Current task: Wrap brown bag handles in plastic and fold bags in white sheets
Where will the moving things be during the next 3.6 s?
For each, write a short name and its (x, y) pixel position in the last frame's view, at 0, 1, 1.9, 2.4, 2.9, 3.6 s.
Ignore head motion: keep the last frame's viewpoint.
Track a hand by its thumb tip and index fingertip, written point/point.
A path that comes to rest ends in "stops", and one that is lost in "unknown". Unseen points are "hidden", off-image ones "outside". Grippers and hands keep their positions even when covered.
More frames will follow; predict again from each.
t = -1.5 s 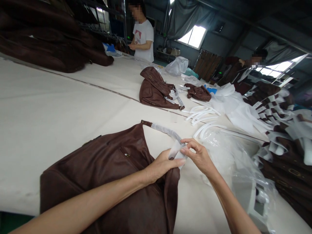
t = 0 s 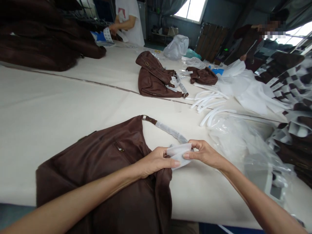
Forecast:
brown leather shoulder bag: (107, 179) (112, 167) (113, 167) (117, 159) (122, 159) (124, 157)
left hand: (181, 164)/(183, 162) (182, 162)/(177, 166) (175, 162)/(178, 158) (180, 160)/(179, 167) (179, 156)/(177, 162) (178, 155)/(176, 160)
right hand: (184, 157)/(188, 155) (180, 153)/(180, 157) (188, 158)/(183, 160) (188, 155)/(184, 159) (179, 160)/(180, 165) (178, 161)/(180, 160)

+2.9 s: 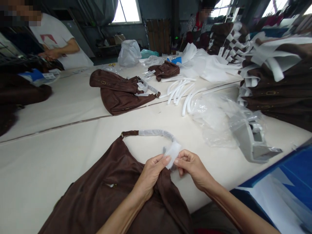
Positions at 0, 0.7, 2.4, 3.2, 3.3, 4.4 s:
brown leather shoulder bag: (115, 195) (117, 192) (146, 173) (111, 212) (109, 211) (115, 199)
piece of clear tape: hidden hidden (282, 137) (215, 167) (195, 166) (170, 159)
left hand: (171, 157)/(174, 162) (170, 156)/(173, 160) (176, 157)/(172, 155) (173, 160)/(171, 162) stops
right hand: (174, 160)/(179, 163) (174, 161)/(176, 159) (293, 143)/(294, 147) (219, 171)/(222, 176) (199, 169)/(202, 173) (171, 161)/(179, 166)

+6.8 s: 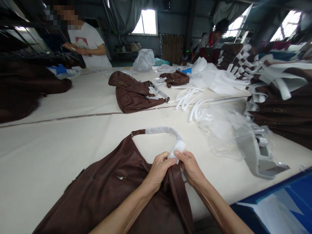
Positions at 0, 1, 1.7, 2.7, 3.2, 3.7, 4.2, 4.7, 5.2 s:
brown leather shoulder bag: (119, 192) (136, 193) (160, 176) (158, 176) (162, 177) (133, 203) (132, 198) (129, 204) (126, 207)
small white wrapping sheet: (177, 150) (196, 143) stops
small white wrapping sheet: hidden hidden hidden hidden hidden (214, 170) (163, 153) (160, 153) (152, 151)
right hand: (176, 151)/(173, 155) (182, 188)/(173, 181) (221, 160)/(215, 157) unknown

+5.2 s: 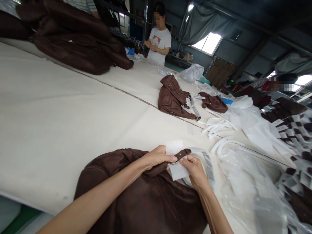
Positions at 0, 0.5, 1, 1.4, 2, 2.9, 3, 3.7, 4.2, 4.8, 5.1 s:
brown leather shoulder bag: (139, 195) (142, 197) (143, 195) (141, 193) (146, 190) (168, 188) (168, 188) (180, 190) (179, 192) (159, 193) (157, 185)
small white wrapping sheet: (177, 161) (177, 154) (178, 154) (177, 156) (179, 161) (176, 154) (179, 151) (186, 155) (184, 154) stops
piece of clear tape: hidden hidden hidden hidden hidden hidden hidden outside outside (195, 165) (182, 159)
left hand: (179, 160)/(178, 161) (180, 161)/(179, 160) (178, 154)/(177, 162) (180, 161)/(179, 162) (174, 158)/(174, 159) (179, 155)/(171, 159) (182, 154)/(173, 155) (190, 157)/(181, 157) (189, 157)/(180, 156) (186, 158)/(180, 161) (185, 158)/(179, 162)
right hand: (179, 159)/(179, 161) (187, 167)/(186, 166) (181, 156)/(186, 160) (183, 162)/(177, 157) (182, 161)/(178, 163) (228, 202)/(223, 191) outside outside outside (198, 169)/(197, 176) (184, 160)/(183, 170)

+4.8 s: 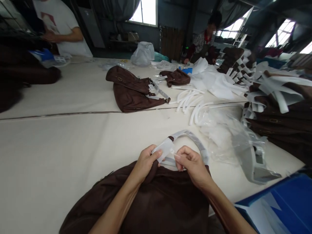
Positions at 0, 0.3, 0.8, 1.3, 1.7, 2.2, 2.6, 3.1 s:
brown leather shoulder bag: (151, 201) (146, 196) (150, 197) (158, 184) (164, 179) (162, 186) (160, 198) (152, 172)
small white wrapping sheet: (163, 150) (162, 150) (160, 150) (159, 148) (161, 150) (162, 145) (160, 144) (116, 111)
piece of clear tape: (173, 153) (161, 153) hidden hidden hidden hidden hidden hidden
left hand: (164, 151)/(162, 155) (163, 151)/(162, 156) (160, 149)/(159, 158) (160, 149)/(162, 148) (163, 150)/(162, 145) (163, 148)/(160, 153) (162, 146)/(158, 151) (109, 113)/(113, 116)
right hand: (176, 156)/(179, 161) (163, 154)/(168, 161) (164, 157)/(165, 161) (158, 151)/(157, 153) (158, 147)/(160, 149) (184, 149)/(183, 152) (204, 178)/(205, 176) (188, 117)/(188, 118)

